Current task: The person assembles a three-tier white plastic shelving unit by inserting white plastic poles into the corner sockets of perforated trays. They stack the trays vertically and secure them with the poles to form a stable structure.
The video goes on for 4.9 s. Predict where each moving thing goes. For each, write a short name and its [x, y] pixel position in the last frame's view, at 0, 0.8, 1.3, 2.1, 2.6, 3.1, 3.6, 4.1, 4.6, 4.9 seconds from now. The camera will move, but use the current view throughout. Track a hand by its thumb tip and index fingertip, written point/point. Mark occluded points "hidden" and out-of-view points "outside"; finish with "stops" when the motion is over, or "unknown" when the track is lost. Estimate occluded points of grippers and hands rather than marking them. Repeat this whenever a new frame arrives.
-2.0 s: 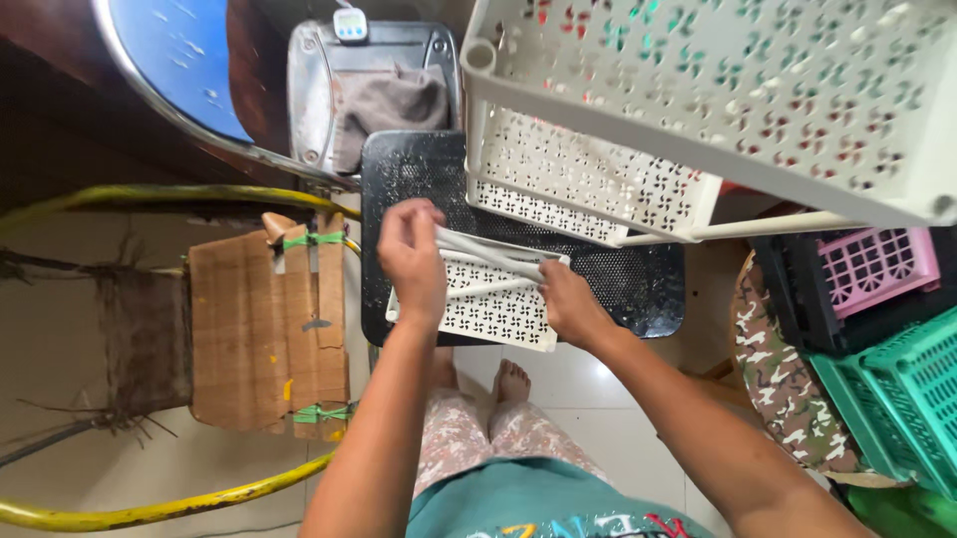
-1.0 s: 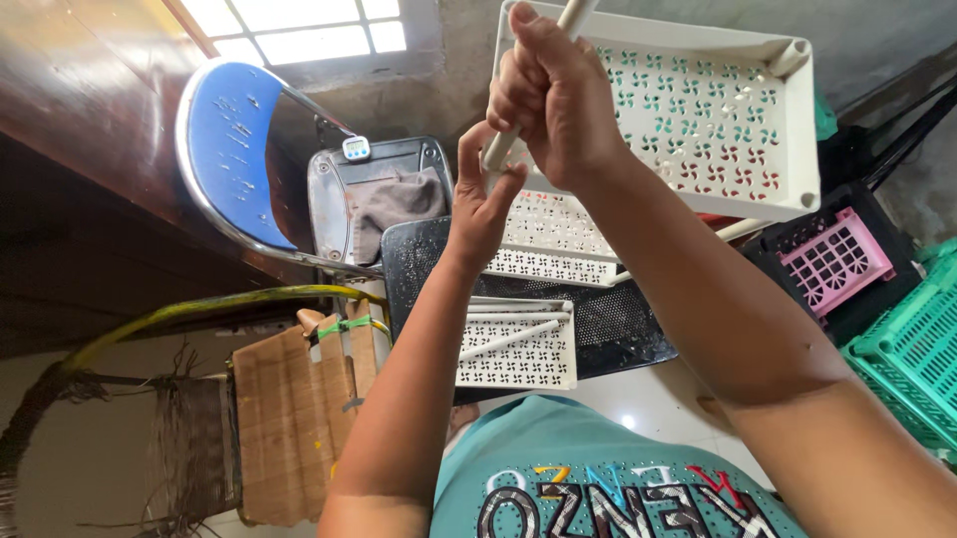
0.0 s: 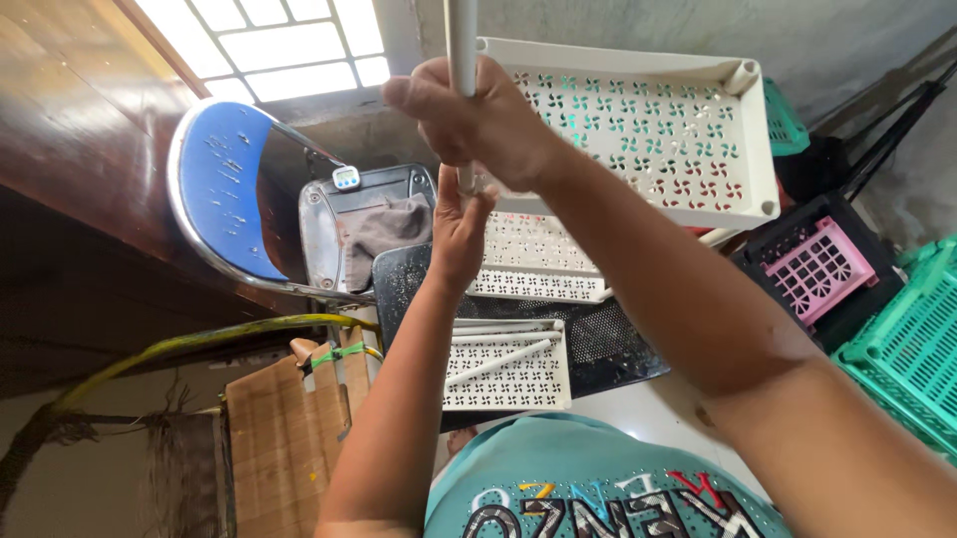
white plastic shelving unit: [606, 164] [592, 155] [590, 156] [591, 151] [538, 223] [538, 223] [538, 223] [538, 223] [554, 148] [557, 130]
white plastic pole: [462, 67] [442, 38] [439, 38] [529, 41] stops
white plastic pole: [498, 362] [498, 362] [498, 362] [498, 362] [498, 362] [474, 362] [479, 368] [511, 301] [921, 117] outside
left hand: [492, 186]/[479, 160] [474, 185]/[468, 147] [478, 189]/[470, 159] [481, 186]/[467, 149] [437, 257]/[407, 236] [421, 349]/[443, 342] [409, 359]/[432, 349] [503, 282]/[495, 271] [693, 174]/[676, 134] [709, 172]/[696, 170]
right hand: [394, 90]/[449, 129] [375, 80]/[430, 103] [367, 103]/[432, 113] [405, 144]/[468, 24] [507, 260]/[510, 264] [507, 359]/[496, 349] [526, 358]/[515, 352] [543, 327]/[543, 320] [841, 125]/[818, 166] outside/[932, 93]

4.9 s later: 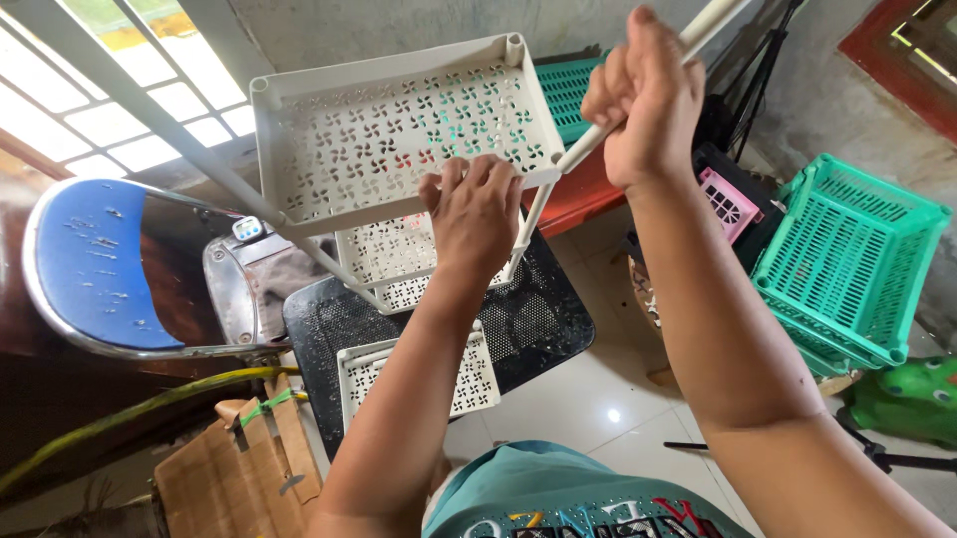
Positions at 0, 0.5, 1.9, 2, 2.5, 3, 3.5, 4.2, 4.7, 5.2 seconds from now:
white plastic pole: [658, 72] [583, 68] [592, 89] [573, 95] [579, 85] [594, 78] [590, 86] [571, 110] [574, 110] [593, 99]
right hand: [642, 21]/[648, 90] [539, 60]/[585, 90] [530, 41]/[574, 49] [524, 32]/[561, 70] [529, 28]/[548, 62] [527, 38]/[586, 41] [522, 43]/[586, 29] [538, 52]/[547, 63] [534, 37]/[561, 63] [522, 61]/[557, 15]

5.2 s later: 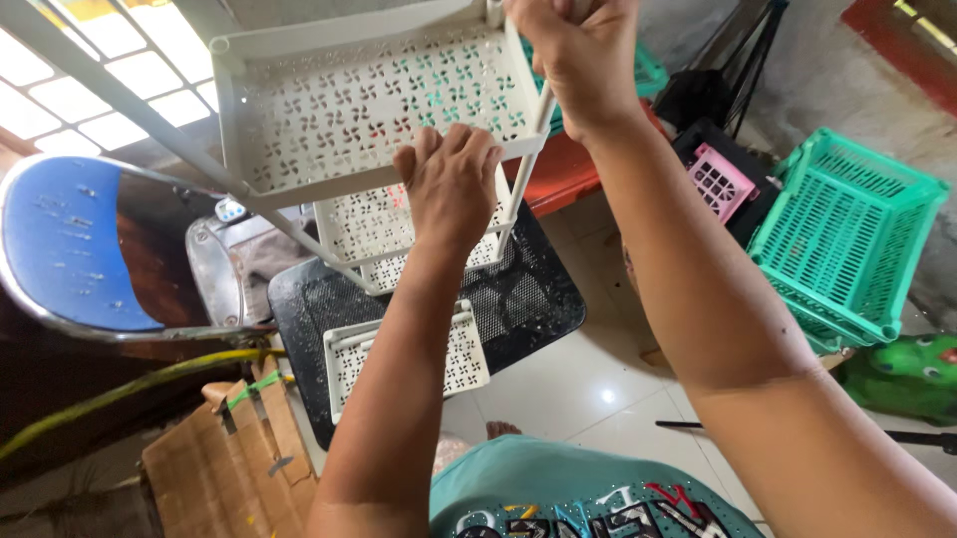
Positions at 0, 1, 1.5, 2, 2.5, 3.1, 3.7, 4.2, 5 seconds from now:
white plastic shelving unit: [386, 142] [387, 202] [387, 202] [387, 202] [387, 202] [417, 170] [420, 173] [418, 172] [446, 148]
white plastic pole: [565, 45] [274, 33] stops
white plastic pole: hidden [394, 350] [384, 352] [379, 365] [340, 356] [218, 269] [212, 246] [193, 202] [334, 166]
left hand: [499, 153]/[491, 157] [364, 326]/[335, 303] [337, 374]/[341, 363] [360, 387]/[339, 363] [316, 346]/[307, 369] [287, 259]/[304, 260] [272, 218]/[275, 258] [281, 174]/[263, 226] [437, 210]/[428, 238]
right hand: [501, 18]/outside [440, 305]/[438, 297] [433, 355]/[424, 343] [428, 356]/[417, 348] [400, 284]/[410, 269] [475, 167]/[464, 184] [509, 117]/[508, 143] [383, 297]/[479, 200] [576, 185]/[608, 159]

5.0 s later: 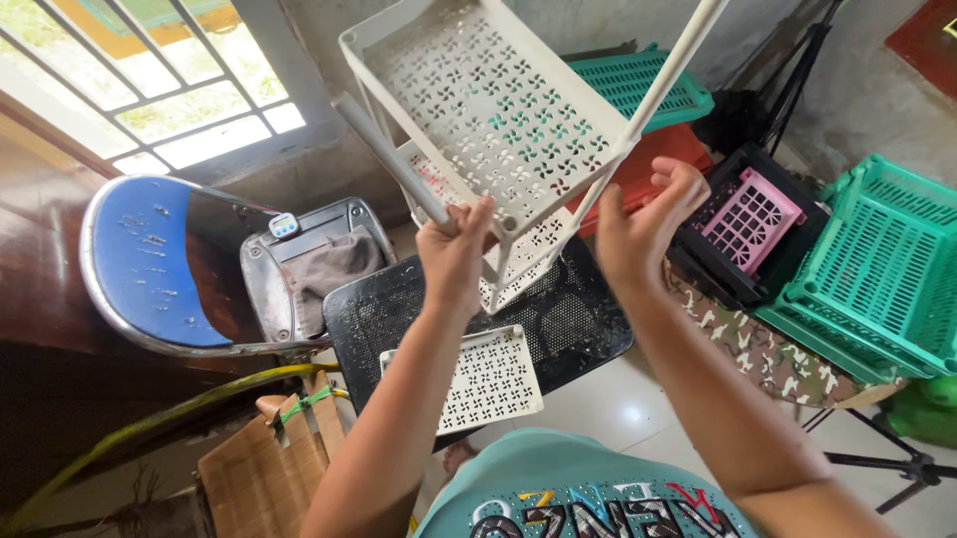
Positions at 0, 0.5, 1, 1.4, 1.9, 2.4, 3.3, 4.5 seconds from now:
white plastic shelving unit: [493, 149] [488, 144] [495, 177] [497, 173] [503, 187] [489, 186] [495, 182] [493, 169]
white plastic pole: [396, 164] [405, 214] [396, 156] [434, 137] [374, 116] [326, 112] [277, 110] [261, 117]
left hand: [484, 205]/[476, 231] [469, 237]/[478, 251] [423, 219]/[437, 222] [432, 232]/[414, 214] [393, 218]/[360, 184] [382, 224]/[358, 193] [389, 211]/[368, 184] [389, 216]/[357, 182]
right hand: [613, 183]/[644, 158] [503, 225]/[493, 196] [567, 224]/[548, 207] [424, 170]/[421, 169] [372, 97]/[373, 100] [271, 131]/[316, 159] [223, 157]/[281, 173] [199, 182]/[275, 153]

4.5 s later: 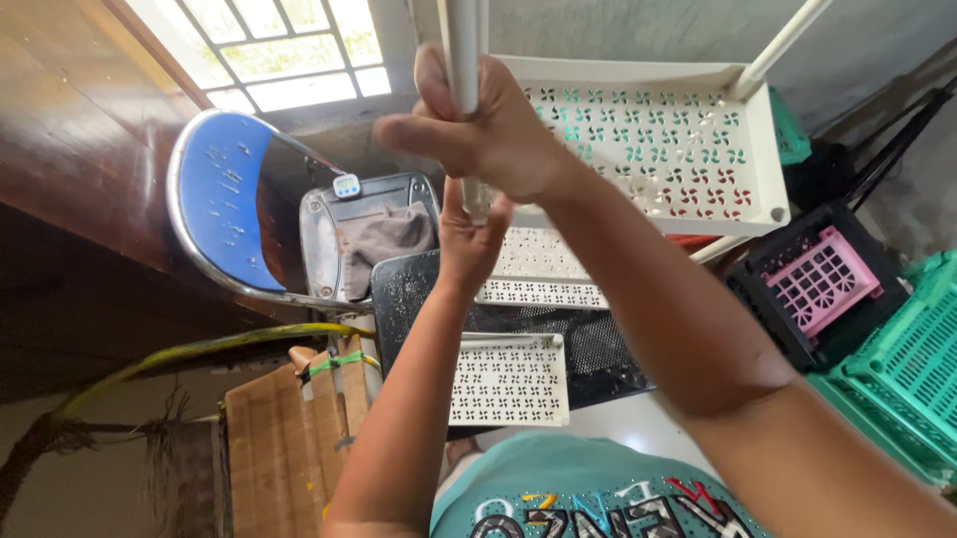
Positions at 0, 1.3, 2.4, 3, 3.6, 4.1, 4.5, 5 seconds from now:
white plastic shelving unit: [606, 172] [580, 208] [580, 208] [580, 208] [560, 158] stops
white plastic pole: [496, 344] [496, 344] [464, 358] [571, 274] outside [935, 70] [952, 80] outside
left hand: [512, 198]/[486, 157] [412, 301]/[414, 297] [419, 362]/[426, 362] [593, 291]/[588, 278] [737, 206]/[721, 197] stops
right hand: [389, 127]/[456, 113] [522, 296]/[521, 289] [501, 366]/[503, 358] [574, 318]/[574, 296] outside [864, 54]/[860, 110] [845, 64]/[889, 108] [860, 62]/[908, 105]

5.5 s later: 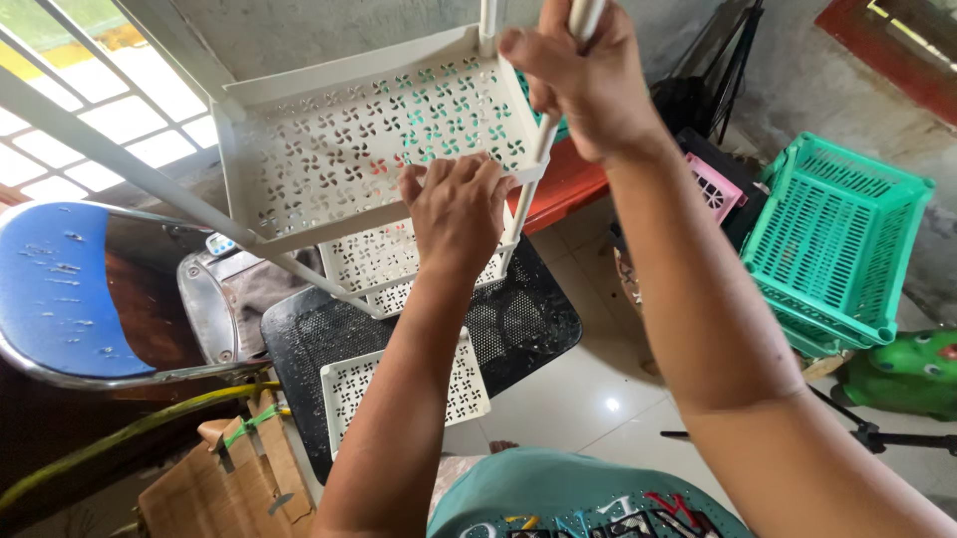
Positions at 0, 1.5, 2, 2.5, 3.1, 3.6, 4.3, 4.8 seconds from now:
white plastic shelving unit: [386, 172] [383, 164] [378, 164] [371, 164] [380, 164] [399, 259] stops
white perforated tray: [405, 393] [405, 393] [405, 393] [405, 393] [405, 393] [405, 393] [390, 411] [404, 411]
white plastic pole: [573, 52] [570, 49] [561, 50] [568, 52] [557, 59] [535, 140] [535, 140] hidden
left hand: [513, 181]/[499, 179] [505, 175]/[493, 180] [501, 177]/[489, 176] [502, 178]/[488, 178] [501, 176]/[488, 179] [494, 189]/[480, 154] [332, 432]/[305, 426] [342, 467]/[307, 465]
right hand: [514, 31]/[565, 55] [497, 25]/[544, 54] [486, 46]/[541, 43] [484, 41]/[528, 82] [491, 25]/[536, 68] [526, 144]/[585, 93] [435, 374]/[431, 367] [468, 423]/[478, 399]

